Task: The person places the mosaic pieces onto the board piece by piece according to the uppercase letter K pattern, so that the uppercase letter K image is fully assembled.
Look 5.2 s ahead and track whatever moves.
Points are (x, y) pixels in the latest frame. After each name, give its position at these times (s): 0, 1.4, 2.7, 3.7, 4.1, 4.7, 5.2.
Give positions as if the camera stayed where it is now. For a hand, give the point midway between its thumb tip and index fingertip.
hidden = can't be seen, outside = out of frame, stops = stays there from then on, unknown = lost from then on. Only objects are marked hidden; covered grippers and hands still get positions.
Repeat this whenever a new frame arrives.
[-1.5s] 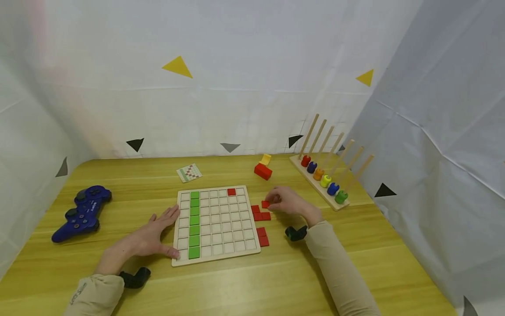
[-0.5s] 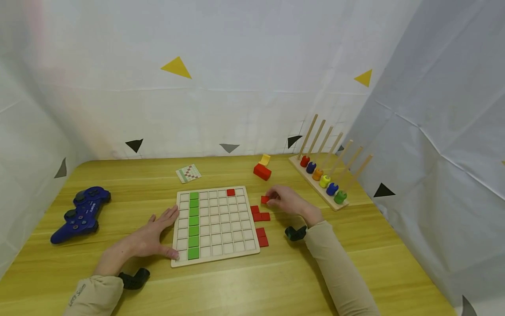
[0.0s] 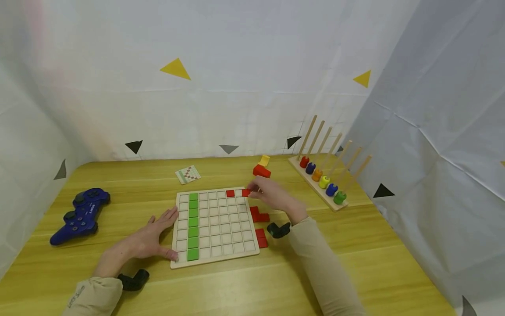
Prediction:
red square mosaic tile: (246, 192) (222, 202) stops
right hand: (254, 194) (228, 203) (229, 202) (260, 206) stops

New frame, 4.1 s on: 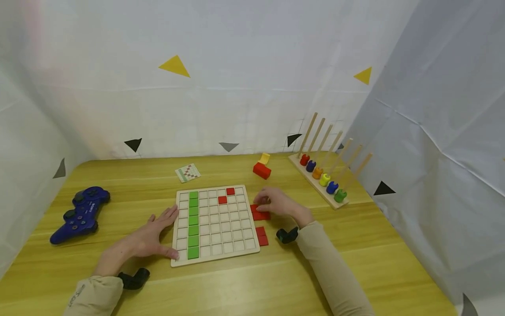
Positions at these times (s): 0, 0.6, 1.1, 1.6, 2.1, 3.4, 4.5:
red square mosaic tile: (254, 208) (255, 206) (256, 205) (256, 204) (252, 199) (213, 208) (213, 209)
right hand: (260, 207) (260, 206) (261, 205) (261, 205) (258, 199) (218, 209) (218, 211)

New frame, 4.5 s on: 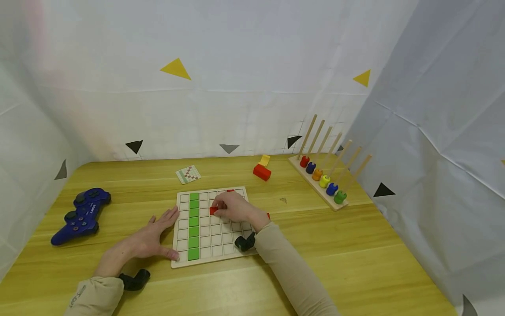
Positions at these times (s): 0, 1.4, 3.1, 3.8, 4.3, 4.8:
red square mosaic tile: (268, 215) (268, 215) (266, 216) (266, 216) (259, 208) (227, 208)
right hand: (218, 212) (250, 204) (271, 217) (272, 217) (265, 210) (235, 211)

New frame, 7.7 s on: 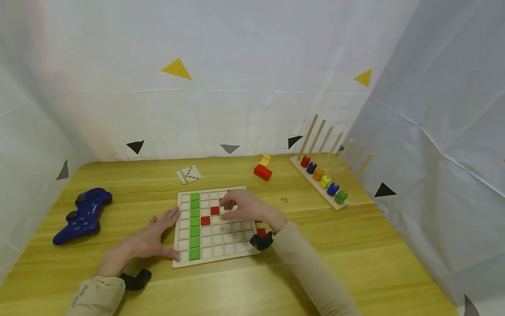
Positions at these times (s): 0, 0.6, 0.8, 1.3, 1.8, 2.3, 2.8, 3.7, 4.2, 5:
red square mosaic tile: (259, 217) (259, 217) (259, 217) (258, 217) (258, 218) (258, 218) (259, 215) (235, 209) (222, 218) (216, 227)
right hand: (227, 214) (264, 208) (267, 211) (263, 217) (262, 219) (263, 219) (264, 216) (239, 212) (225, 221) (220, 230)

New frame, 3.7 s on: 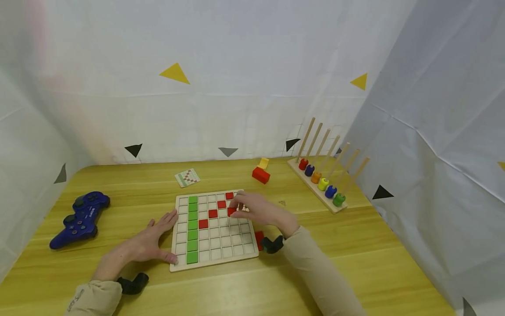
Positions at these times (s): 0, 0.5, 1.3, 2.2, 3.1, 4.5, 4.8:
red square mosaic tile: (232, 212) (219, 220) (214, 230) stops
right hand: (237, 214) (223, 224) (218, 233) (219, 233) (220, 234) (260, 222) (266, 224)

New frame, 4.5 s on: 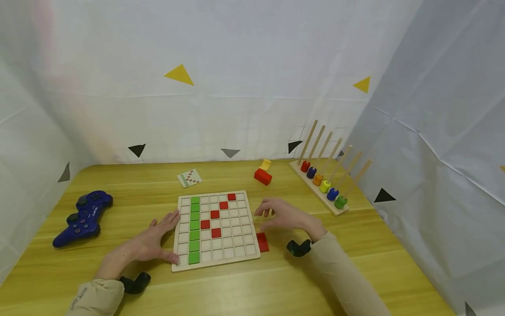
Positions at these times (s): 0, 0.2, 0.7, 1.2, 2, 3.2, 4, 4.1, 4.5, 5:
red square mosaic tile: (261, 237) (261, 237) (261, 237) (261, 234) (266, 225) (262, 221) (230, 234) (229, 237) (229, 243) (228, 242)
right hand: (262, 223) (268, 225) (267, 233) (267, 235) (272, 226) (268, 223) (238, 236) (236, 239) stops

